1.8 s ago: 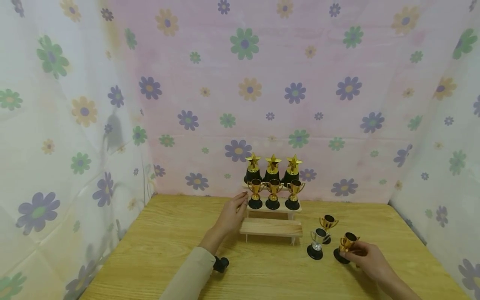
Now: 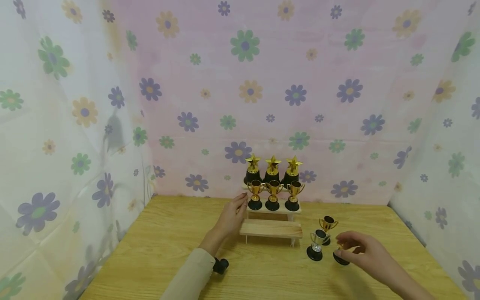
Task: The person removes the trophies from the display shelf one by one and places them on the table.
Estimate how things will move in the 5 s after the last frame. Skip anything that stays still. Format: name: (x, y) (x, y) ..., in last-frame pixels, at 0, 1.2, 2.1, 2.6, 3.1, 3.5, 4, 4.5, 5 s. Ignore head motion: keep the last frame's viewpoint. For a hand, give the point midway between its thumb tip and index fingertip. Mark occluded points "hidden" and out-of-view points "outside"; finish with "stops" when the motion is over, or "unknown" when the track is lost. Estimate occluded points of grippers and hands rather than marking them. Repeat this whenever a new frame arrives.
right hand: (330, 245) (300, 208) (291, 201) (288, 200) (287, 201) (286, 200) (286, 201) (290, 200) (290, 203)

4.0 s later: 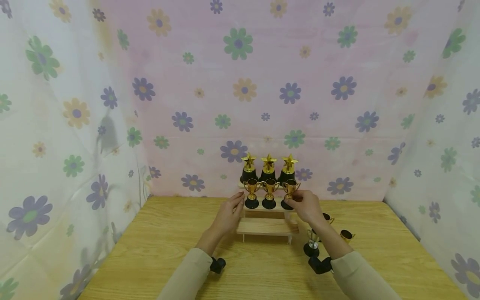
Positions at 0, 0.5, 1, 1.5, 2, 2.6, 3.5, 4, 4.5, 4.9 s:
small gold cup trophy with black base: (289, 194) (293, 193) (293, 195) (294, 197) (290, 202) (281, 211) (266, 224) (258, 230) (250, 232) (244, 237)
right hand: (282, 199) (286, 198) (286, 201) (286, 203) (282, 208) (273, 218) (259, 231) (251, 235) (243, 238) (238, 242)

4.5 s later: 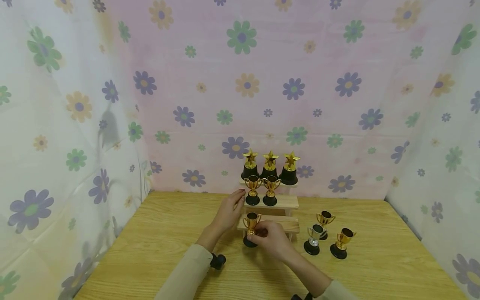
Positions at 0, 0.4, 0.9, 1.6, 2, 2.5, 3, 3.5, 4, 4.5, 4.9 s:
small gold cup trophy with black base: (251, 229) (245, 234) (240, 238) (239, 245) stops
right hand: (243, 235) (238, 239) (233, 244) (231, 250) (232, 250) (244, 246) (256, 240) (266, 231) (273, 211) (273, 200) (271, 196)

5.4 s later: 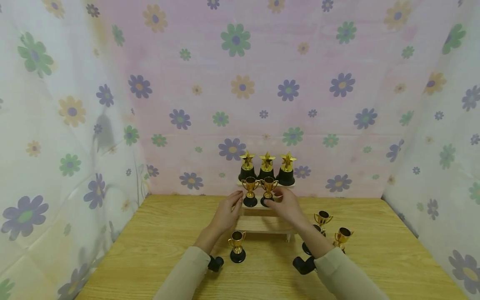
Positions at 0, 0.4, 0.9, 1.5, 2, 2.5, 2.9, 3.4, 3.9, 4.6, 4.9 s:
small gold cup trophy with black base: (268, 192) (268, 192) (268, 191) (269, 191) (272, 193) (274, 194) (276, 196) (275, 200) (272, 208) (266, 220) (264, 223)
right hand: (264, 195) (262, 195) (261, 196) (262, 196) (264, 196) (266, 197) (268, 199) (267, 205) (264, 213) (259, 225) (257, 228)

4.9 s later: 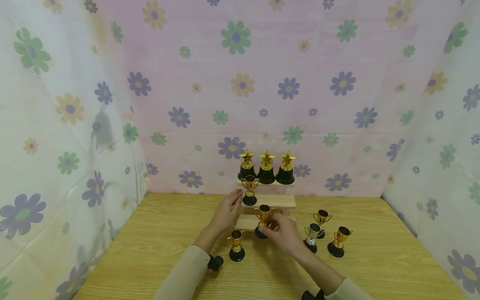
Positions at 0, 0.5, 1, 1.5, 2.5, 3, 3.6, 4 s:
small gold cup trophy with black base: (263, 222) (256, 230) (255, 235) (254, 238) stops
right hand: (256, 227) (250, 234) (248, 240) (247, 244) (249, 247) (258, 242) (268, 229) (268, 214)

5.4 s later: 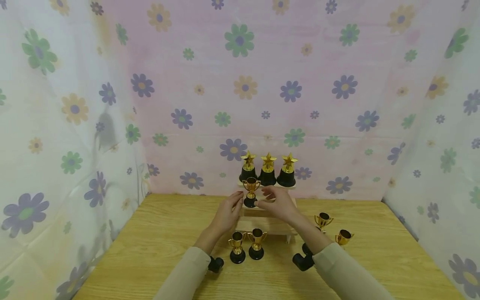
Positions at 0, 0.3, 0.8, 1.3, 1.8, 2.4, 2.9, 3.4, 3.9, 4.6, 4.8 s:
small gold cup trophy with black base: (251, 192) (251, 192) (251, 191) (251, 192) (251, 192) (253, 191) (257, 193) (261, 195) (264, 200) (271, 205) (272, 207)
right hand: (253, 195) (253, 195) (247, 195) (244, 195) (244, 196) (246, 195) (250, 197) (254, 200) (257, 205) (265, 211) (265, 214)

